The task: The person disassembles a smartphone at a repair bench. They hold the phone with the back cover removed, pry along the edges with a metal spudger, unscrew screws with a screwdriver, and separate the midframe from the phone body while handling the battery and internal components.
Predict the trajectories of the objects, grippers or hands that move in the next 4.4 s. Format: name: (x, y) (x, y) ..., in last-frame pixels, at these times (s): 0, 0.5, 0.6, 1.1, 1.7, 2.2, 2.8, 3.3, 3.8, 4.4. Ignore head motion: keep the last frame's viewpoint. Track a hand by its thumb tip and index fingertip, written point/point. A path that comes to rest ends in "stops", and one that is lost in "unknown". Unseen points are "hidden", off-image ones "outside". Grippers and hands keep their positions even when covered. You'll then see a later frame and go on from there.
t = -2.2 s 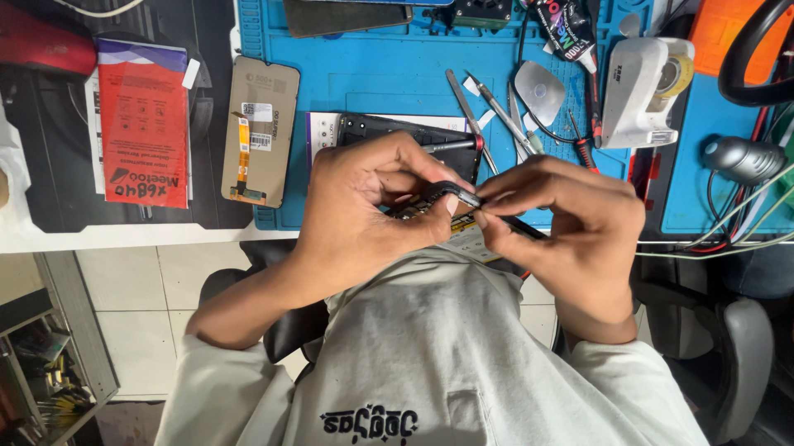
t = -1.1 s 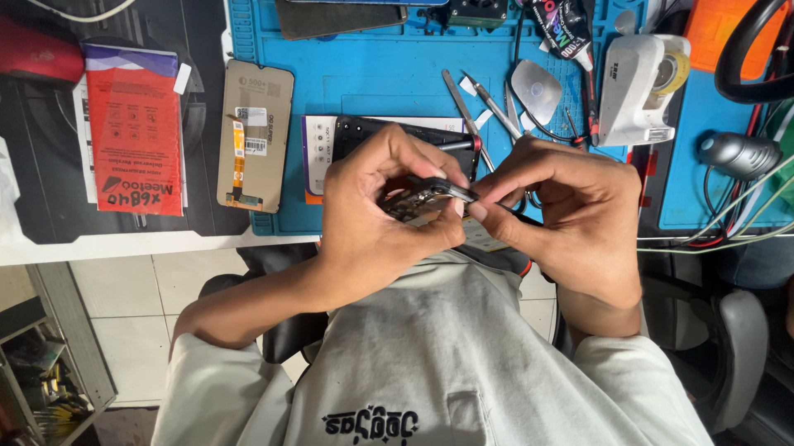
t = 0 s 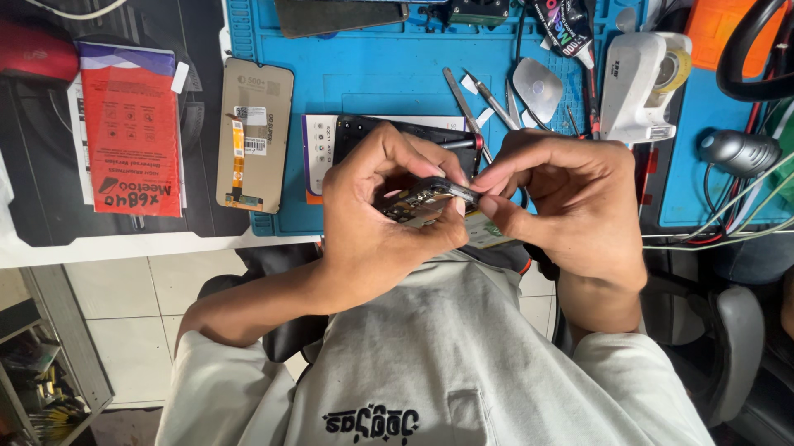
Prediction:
left hand: (462, 208)/(423, 180) (464, 208)/(426, 177) (464, 208)/(427, 180) (461, 205)/(425, 171) (466, 208)/(433, 174) (467, 210)/(434, 175) (453, 192)/(420, 164) (445, 192)/(407, 168) (475, 201)/(444, 176) (471, 192)/(459, 171)
right hand: (487, 204)/(484, 176) (490, 203)/(484, 176) (491, 208)/(487, 183) (494, 209)/(490, 189) (496, 211)/(501, 199) (496, 213)/(503, 198) (524, 200)/(519, 189) (528, 200)/(515, 189) (492, 198)/(497, 169) (501, 188)/(510, 160)

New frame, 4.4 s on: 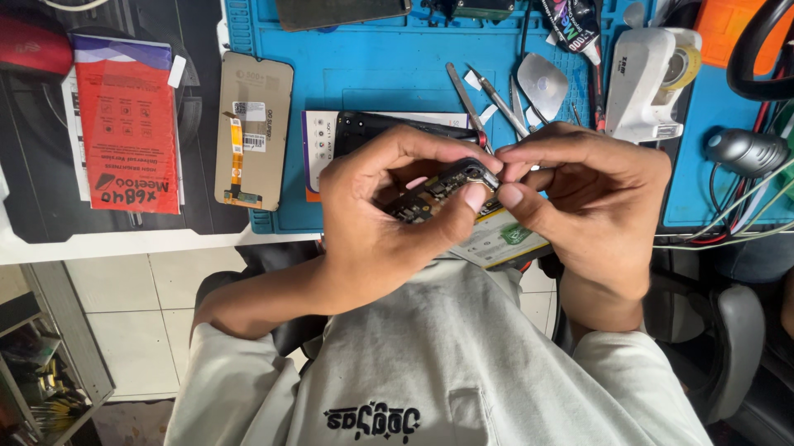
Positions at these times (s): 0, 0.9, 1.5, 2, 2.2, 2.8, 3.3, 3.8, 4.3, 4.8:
opened smartphone body with exposed battery: (475, 217) (462, 214) (459, 212) (462, 216) (468, 207) (477, 205) (477, 206) (472, 200) (467, 195) (459, 193)
left hand: (474, 192)/(462, 170) (463, 186)/(446, 167) (473, 190)/(454, 175) (492, 178)/(479, 161) (503, 163)/(492, 142) (514, 166)/(506, 140) (517, 172)/(512, 144) (514, 183)/(498, 107) (514, 177)/(480, 75) (512, 174)/(490, 100)
right hand: (505, 187)/(514, 159) (483, 191)/(496, 161) (479, 191)/(500, 160) (500, 191)/(510, 146) (511, 177)/(524, 134) (524, 168)/(537, 131) (515, 174)/(543, 134) (518, 172)/(545, 127) (514, 174)/(548, 137) (500, 182)/(533, 134)

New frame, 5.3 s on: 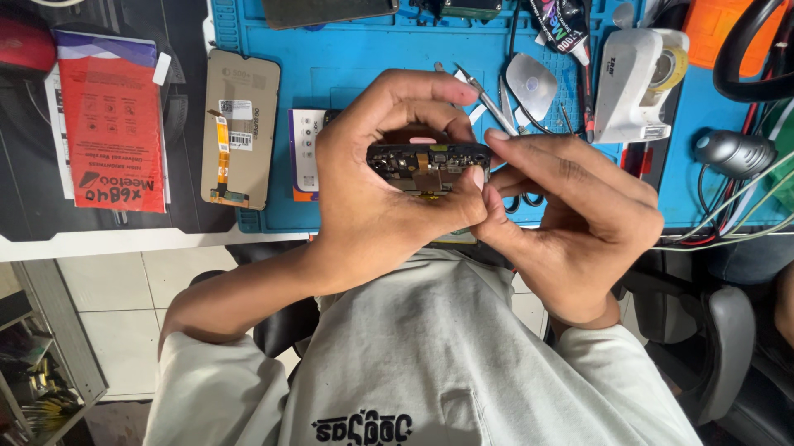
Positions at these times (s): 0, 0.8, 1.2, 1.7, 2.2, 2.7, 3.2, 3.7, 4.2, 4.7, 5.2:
left hand: (487, 176)/(464, 96) (494, 182)/(463, 89) (497, 185)/(466, 82) (499, 172)/(466, 82) (498, 173)/(469, 81) (498, 172)/(469, 77) (499, 175)/(469, 78) (504, 173)/(470, 77) (499, 172)/(469, 77) stops
right hand: (476, 185)/(504, 136) (478, 178)/(508, 128) (492, 182)/(520, 130) (516, 177)/(530, 126) (509, 180)/(529, 122) (505, 185)/(525, 125) (515, 169)/(527, 132) (511, 174)/(528, 127) (513, 177)/(527, 136) (516, 173)/(526, 126) (510, 171)/(524, 119)

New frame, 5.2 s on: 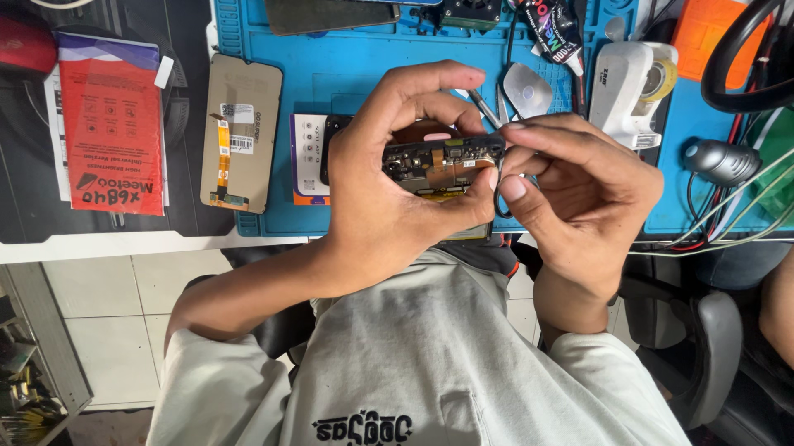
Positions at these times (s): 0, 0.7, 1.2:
opened smartphone body with exposed battery: (444, 186) (345, 184) (287, 200)
left hand: (498, 173)/(468, 81) (350, 145)/(309, 77) (279, 165)/(214, 104)
right hand: (508, 176)/(522, 126) (522, 103)/(523, 78) (401, 164)/(401, 134)

